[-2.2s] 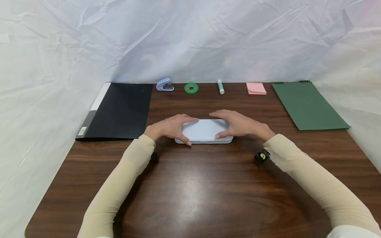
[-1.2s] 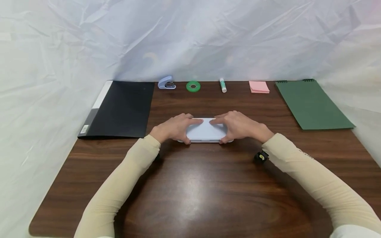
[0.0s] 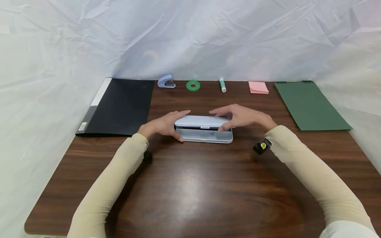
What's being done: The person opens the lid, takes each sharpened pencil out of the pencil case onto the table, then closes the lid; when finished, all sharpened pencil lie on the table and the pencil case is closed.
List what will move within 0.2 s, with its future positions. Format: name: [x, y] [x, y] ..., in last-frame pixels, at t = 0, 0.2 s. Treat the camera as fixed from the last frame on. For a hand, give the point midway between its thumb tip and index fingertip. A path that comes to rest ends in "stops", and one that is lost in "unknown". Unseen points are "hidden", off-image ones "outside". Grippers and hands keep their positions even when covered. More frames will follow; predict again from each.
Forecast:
right hand: [216, 121] [217, 113]

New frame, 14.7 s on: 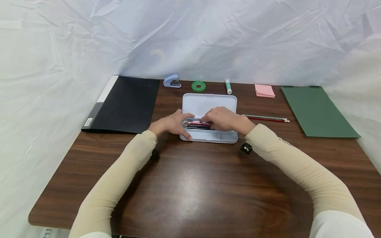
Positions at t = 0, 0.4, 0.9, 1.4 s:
crimson pencil: [207, 124] [207, 124] [209, 121] [219, 119]
right hand: [206, 126] [206, 126] [208, 124] [220, 121]

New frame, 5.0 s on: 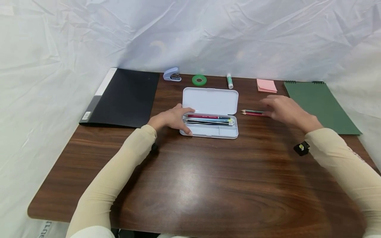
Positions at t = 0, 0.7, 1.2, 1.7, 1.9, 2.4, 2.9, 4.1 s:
black pencil: [208, 123] [208, 123] [208, 123] [208, 122] [208, 122] [207, 121] [208, 120] [223, 115]
right hand: [265, 109] [215, 118] [209, 121] [207, 120] [207, 121] [206, 119] [205, 119] [224, 114]

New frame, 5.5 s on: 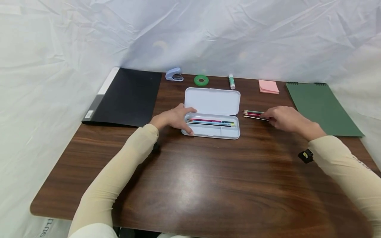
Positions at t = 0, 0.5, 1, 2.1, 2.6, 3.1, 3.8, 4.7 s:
right hand: [269, 119] [270, 118] [269, 116] [248, 110] [215, 118] [209, 121] [207, 120] [213, 117]

